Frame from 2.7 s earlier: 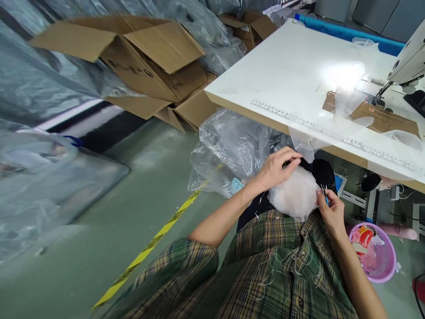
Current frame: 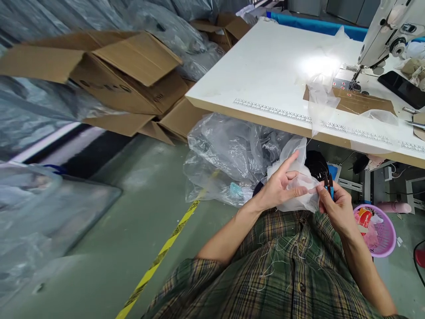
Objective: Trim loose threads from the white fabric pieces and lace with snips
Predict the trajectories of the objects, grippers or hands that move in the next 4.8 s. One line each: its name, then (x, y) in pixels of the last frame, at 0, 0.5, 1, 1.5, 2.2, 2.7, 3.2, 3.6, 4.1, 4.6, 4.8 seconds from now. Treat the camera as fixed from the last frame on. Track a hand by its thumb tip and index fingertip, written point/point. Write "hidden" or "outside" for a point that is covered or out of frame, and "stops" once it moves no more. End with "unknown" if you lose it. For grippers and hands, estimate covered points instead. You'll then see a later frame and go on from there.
blue-handled thread snips: (329, 186) (309, 181) (293, 175) (293, 177) (326, 170) (312, 166) (304, 191) (296, 163) (293, 172) stops
sheer white fabric piece: (297, 184) (292, 180) (287, 179) (284, 183) (293, 183) (287, 186) hidden hidden hidden hidden hidden
sheer white fabric piece: hidden hidden hidden hidden hidden (302, 156) (277, 187) (278, 183) (277, 188) (281, 190) (281, 190)
left hand: (307, 188)/(302, 156) (296, 180)/(296, 182) (289, 177)/(293, 178) (289, 178)/(292, 181) (294, 174)/(296, 168) (289, 157)/(293, 150) (291, 174)/(288, 176) (290, 172)/(288, 175) (291, 175)/(287, 178) (294, 176)/(292, 179) (294, 177)/(291, 180)
right hand: (315, 185)/(312, 192) (310, 173)/(308, 192) (290, 169)/(297, 186) (290, 173)/(297, 188) (310, 169)/(315, 166) (297, 163)/(298, 167) (290, 189)/(291, 191) (296, 159)/(295, 177) (290, 169)/(295, 184) (297, 170)/(298, 186) (294, 171)/(299, 185)

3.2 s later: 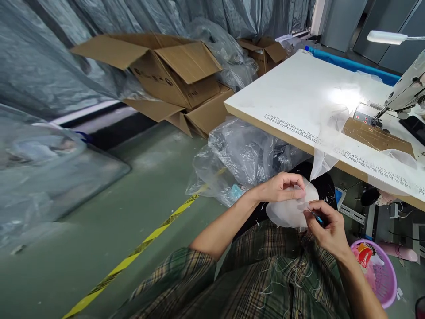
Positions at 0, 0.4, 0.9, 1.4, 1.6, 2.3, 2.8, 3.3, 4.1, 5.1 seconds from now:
blue-handled thread snips: (316, 216) (311, 185) (306, 194) (310, 199) (308, 196) (333, 195) (314, 215) (306, 236) (302, 203) (342, 207)
sheer white fabric piece: (290, 206) (291, 201) (288, 206) (291, 209) (291, 209) (302, 208) (289, 207) hidden hidden hidden
sheer white fabric piece: (323, 159) (323, 159) (323, 159) (323, 159) (323, 159) (323, 159) (318, 175) (277, 226) (287, 217) (303, 207)
left hand: (308, 197)/(302, 197) (305, 194)/(301, 195) (305, 196)/(300, 198) (308, 199)/(304, 200) (307, 199)/(303, 201) (305, 189)/(308, 187) (292, 178)/(296, 177) (299, 202)/(298, 208) (298, 201)/(296, 204) (311, 210)/(315, 197)
right hand: (303, 211)/(302, 213) (313, 182)/(306, 198) (305, 190)/(305, 206) (313, 193)/(308, 209) (308, 193)/(309, 208) (318, 189)/(321, 189) (304, 204)/(301, 210) (295, 232)/(298, 240) (304, 198)/(295, 211) (322, 203)/(331, 206)

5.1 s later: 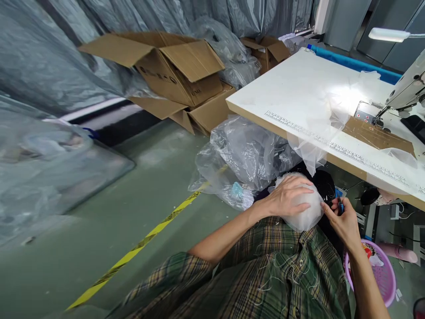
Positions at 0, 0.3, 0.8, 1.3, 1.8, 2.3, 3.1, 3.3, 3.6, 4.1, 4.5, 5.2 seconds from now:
blue-handled thread snips: (341, 206) (325, 179) (299, 212) (306, 214) (295, 197) (295, 199) (326, 203) (326, 205) (323, 207) (323, 212) (316, 214) (325, 212)
sheer white fabric piece: (311, 154) (310, 155) (291, 190) (287, 208) (285, 207) (285, 209) (305, 208) (305, 211) (302, 213) (299, 212) (299, 214) (300, 218)
left hand: (309, 207)/(314, 195) (310, 215)/(313, 200) (289, 185)/(300, 182) (295, 204)/(288, 201) (293, 201)/(291, 203) (294, 202)/(290, 205) (314, 216)/(317, 201) (314, 207)/(317, 200) (311, 200)/(310, 205) (312, 210)/(309, 209) (309, 211)/(305, 212) (309, 215)/(305, 217)
right hand: (321, 201)/(330, 204) (312, 175)/(315, 171) (286, 210)/(287, 214) (293, 210)/(293, 215) (296, 193)/(296, 210) (296, 195)/(297, 211) (313, 201)/(309, 202) (313, 207)/(307, 205) (309, 209)/(306, 207) (307, 212)/(308, 210) (320, 207)/(313, 227) (322, 206)/(311, 216)

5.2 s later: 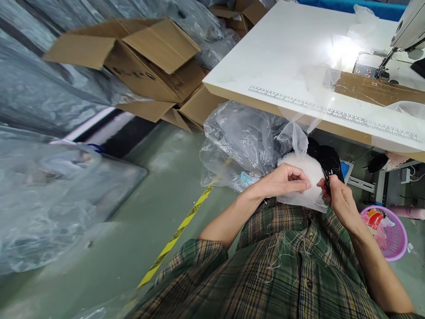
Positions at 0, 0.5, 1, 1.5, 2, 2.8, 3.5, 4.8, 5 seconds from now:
blue-handled thread snips: (328, 183) (317, 189) (313, 188) (322, 191) (328, 191) (324, 183) (321, 164) (335, 161) (311, 173)
sheer white fabric piece: (303, 192) (302, 192) (301, 195) (300, 197) (307, 197) (296, 183) (295, 171) hidden hidden
sheer white fabric piece: hidden hidden hidden hidden hidden (297, 138) (297, 138) (299, 157) (292, 180)
left hand: (312, 188)/(308, 191) (312, 189)/(307, 192) (311, 191)/(307, 194) (312, 193)/(310, 192) (304, 194)/(305, 184) (303, 173)/(306, 160) (309, 184)/(309, 168) (305, 172)/(304, 173) (294, 169)/(294, 174)
right hand: (324, 178)/(315, 189) (318, 183)/(316, 203) (314, 185)/(313, 200) (307, 193)/(310, 192) (315, 188)/(315, 193) (308, 180)/(310, 188) (316, 158)/(313, 167) (323, 160)/(316, 159) (315, 164)/(298, 174)

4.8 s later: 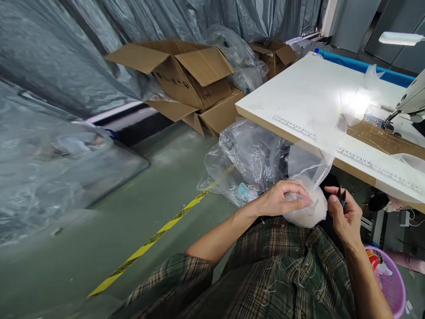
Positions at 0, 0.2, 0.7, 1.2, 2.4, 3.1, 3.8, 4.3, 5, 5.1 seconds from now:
blue-handled thread snips: (341, 198) (317, 205) (306, 194) (314, 200) (307, 216) (308, 206) (303, 201) (333, 213) (346, 204) (340, 204)
sheer white fabric piece: (306, 184) (295, 205) (285, 209) (289, 214) hidden hidden hidden hidden hidden hidden
sheer white fabric piece: hidden hidden (314, 161) (314, 161) (290, 200) (285, 213) (286, 214) (306, 204) stops
sheer white fabric piece: hidden hidden hidden hidden hidden (307, 155) (307, 155) (307, 155) (298, 159) (288, 170)
left hand: (313, 204)/(310, 204) (303, 198)/(300, 202) (299, 195)/(299, 199) (305, 200)/(303, 203) (296, 193)/(302, 186) (302, 203)/(301, 202) (303, 203)/(300, 205) (307, 190)/(305, 185) (296, 186)/(290, 187) (283, 200)/(276, 201)
right hand: (330, 195)/(322, 191) (323, 197)/(303, 203) (307, 190)/(299, 203) (303, 199)/(300, 203) (295, 214)/(289, 214) (312, 197)/(306, 215) (303, 198)/(303, 213) (320, 206)/(323, 216) (335, 198)/(334, 205) (328, 197)/(326, 202)

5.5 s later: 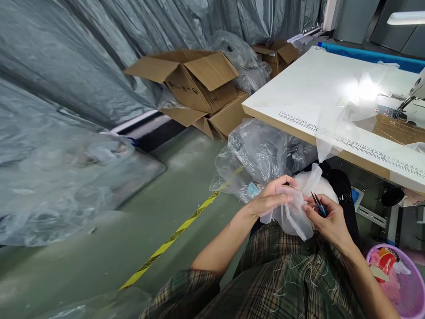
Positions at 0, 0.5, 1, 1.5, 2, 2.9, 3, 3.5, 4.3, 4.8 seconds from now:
blue-handled thread snips: (319, 205) (321, 206) (307, 196) (305, 198) (333, 215) (342, 181) (341, 182) (328, 179) (334, 213) (315, 198)
sheer white fabric piece: (292, 209) (294, 206) (295, 206) (294, 207) (305, 209) (314, 197) (314, 197) hidden hidden hidden
sheer white fabric piece: hidden hidden hidden hidden (312, 159) (312, 159) (312, 159) (310, 165) (307, 201) (300, 206)
left hand: (297, 198)/(294, 188) (306, 203)/(303, 195) (303, 201)/(305, 201) (304, 200)/(303, 203) (314, 205)/(315, 200) (326, 214)/(326, 197) (317, 192)/(316, 185) (306, 176)/(309, 177) (316, 200)/(306, 198) (310, 200)/(311, 201)
right hand: (299, 205)/(304, 204) (300, 208)/(312, 206) (307, 192)/(307, 210) (305, 197)/(307, 212) (320, 211)/(324, 223) (335, 178)/(330, 177) (332, 176)/(327, 177) (317, 171)/(312, 173) (316, 210)/(322, 218) (316, 191)/(311, 207)

